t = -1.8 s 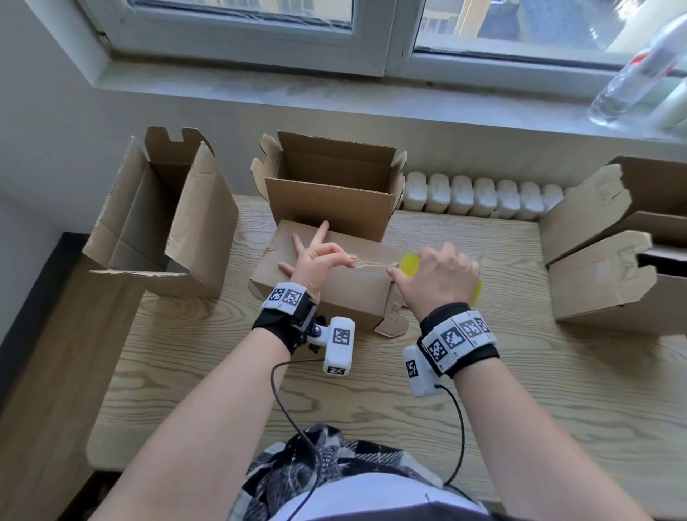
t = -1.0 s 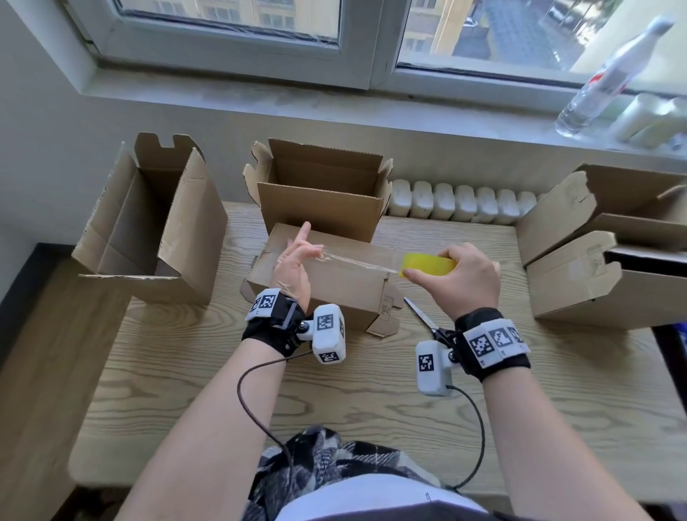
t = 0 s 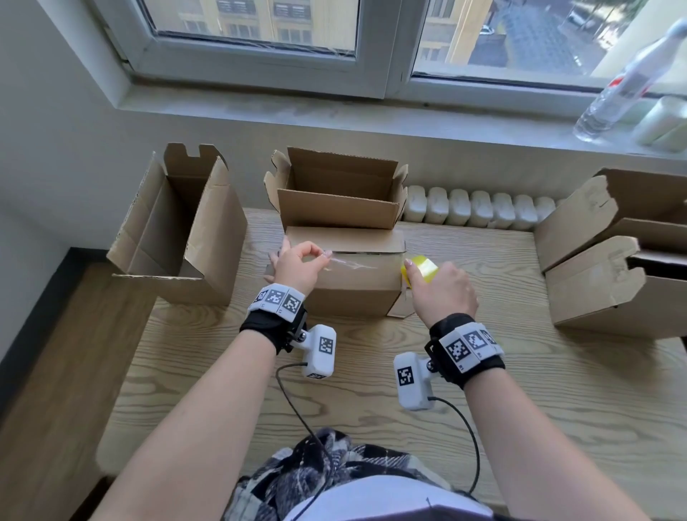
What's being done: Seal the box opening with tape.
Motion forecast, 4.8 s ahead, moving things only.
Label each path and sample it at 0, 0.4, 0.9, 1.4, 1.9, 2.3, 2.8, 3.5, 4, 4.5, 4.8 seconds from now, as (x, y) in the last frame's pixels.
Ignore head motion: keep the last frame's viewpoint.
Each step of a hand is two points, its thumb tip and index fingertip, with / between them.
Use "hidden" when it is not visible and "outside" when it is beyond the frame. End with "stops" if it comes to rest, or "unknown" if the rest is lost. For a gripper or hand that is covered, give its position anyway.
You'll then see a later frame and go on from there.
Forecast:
small brown cardboard box: (343, 272) (348, 268) (354, 266) (357, 264) (356, 266) (354, 266) (350, 266) (342, 265) (340, 264) (347, 266) (346, 265)
yellow roll of packing tape: (421, 273) (423, 271) (430, 248) (431, 256) (427, 253) (453, 232) (418, 247) (400, 244) (406, 241) stops
left hand: (330, 255)/(325, 266) (335, 254)/(332, 268) (347, 250)/(342, 266) (352, 244)/(349, 261) (340, 243)/(341, 258) (330, 244)/(338, 259) (308, 236)/(312, 243) (280, 245)/(278, 250) (283, 255)/(281, 259) (298, 257)/(297, 270) (314, 237)/(302, 243)
right hand: (408, 260)/(437, 278) (414, 265)/(438, 275) (423, 245)/(452, 257) (429, 245)/(439, 265) (420, 248)/(441, 258) (417, 220)/(444, 230) (374, 238)/(398, 242) (358, 231)/(383, 237) (351, 233)/(371, 240) stops

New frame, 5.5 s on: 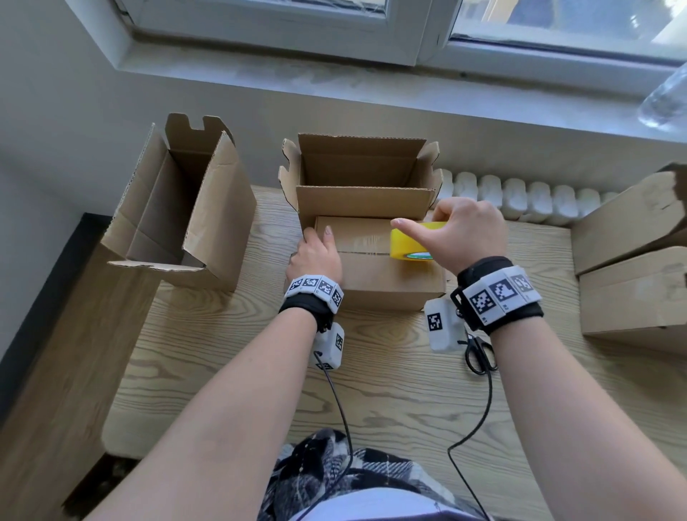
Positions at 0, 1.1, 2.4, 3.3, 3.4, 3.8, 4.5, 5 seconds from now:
yellow roll of packing tape: (421, 241) (483, 266) (483, 265) (484, 276) (482, 278) (507, 295) stops
left hand: (327, 229)/(315, 241) (330, 232)/(316, 243) (409, 248)/(365, 219) (454, 258)/(393, 220) (455, 260)/(393, 220) (453, 262)/(393, 221) stops
right hand: (396, 218)/(435, 233) (447, 241)/(488, 263) (437, 252)/(475, 271) (462, 249)/(461, 255) (458, 250)/(458, 256) (511, 291)/(506, 291) (482, 351)/(487, 347) (482, 357)/(485, 365)

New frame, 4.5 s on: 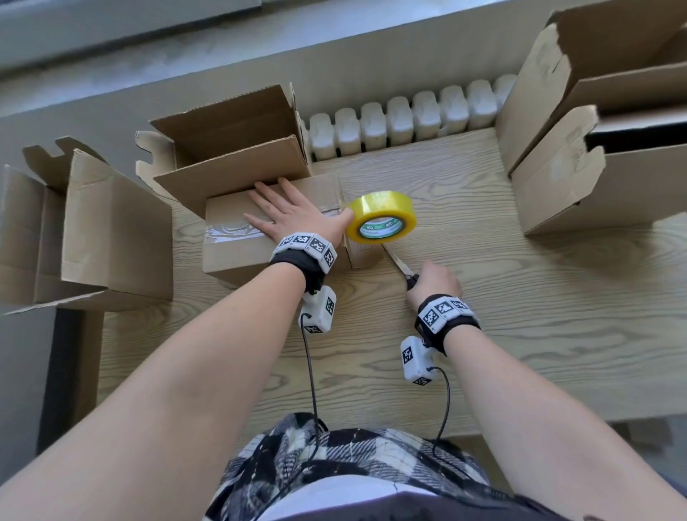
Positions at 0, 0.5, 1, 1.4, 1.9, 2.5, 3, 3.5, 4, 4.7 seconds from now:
small brown cardboard box: (275, 230) (279, 225) (277, 227) (274, 227) (275, 229) (274, 230) (275, 233) (274, 235) (274, 238) (265, 254)
black-handled scissors: (409, 275) (412, 282) (420, 273) (386, 270) (370, 273) (356, 247) (369, 247) (371, 245) (351, 194) (365, 213)
left hand: (350, 207)/(277, 181) (355, 210)/(278, 180) (350, 206)/(276, 180) (343, 196)/(275, 180) (334, 192)/(276, 180) (350, 204)/(276, 182) (352, 220)/(279, 185) (347, 206)/(280, 185) (242, 219)/(199, 213) (150, 244)/(181, 267)
right hand: (417, 284)/(423, 278) (416, 290)/(422, 297) (398, 269)/(407, 284) (367, 265)/(368, 272) (357, 270)/(354, 286) (347, 245)/(345, 263) (353, 261)/(364, 261) (360, 255)/(372, 257) (331, 203)/(347, 214) (350, 215)/(349, 232)

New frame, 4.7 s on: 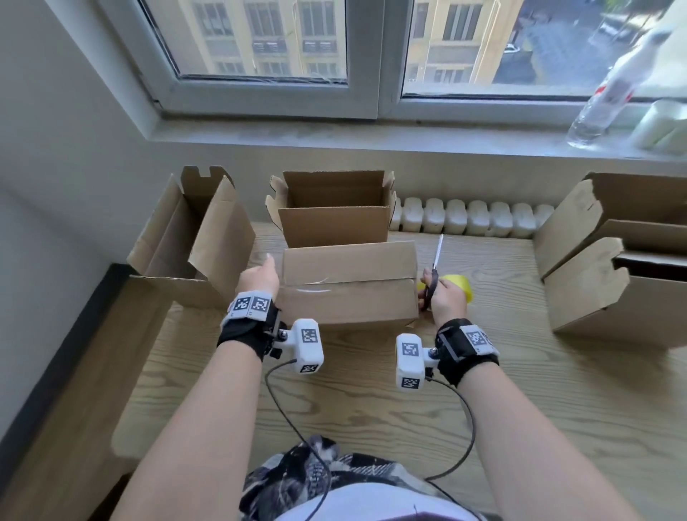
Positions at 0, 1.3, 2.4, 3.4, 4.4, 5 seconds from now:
small brown cardboard box: (349, 284) (315, 309) (309, 295) (315, 264) stops
yellow roll of packing tape: (451, 290) (451, 290) (451, 290) (451, 290) (450, 290) (460, 302)
black-handled scissors: (434, 273) (381, 337) (392, 259) (470, 285) (488, 312) (483, 308)
left hand: (269, 252)/(278, 277) (301, 280)/(286, 312) (286, 335)/(289, 333) (344, 267)/(328, 277) (427, 292)/(411, 293) (434, 316)/(426, 325)
right hand: (422, 271)/(419, 284) (391, 355)/(382, 338) (369, 263)/(382, 274) (439, 290)/(447, 286) (471, 322)/(485, 324) (488, 329)/(490, 322)

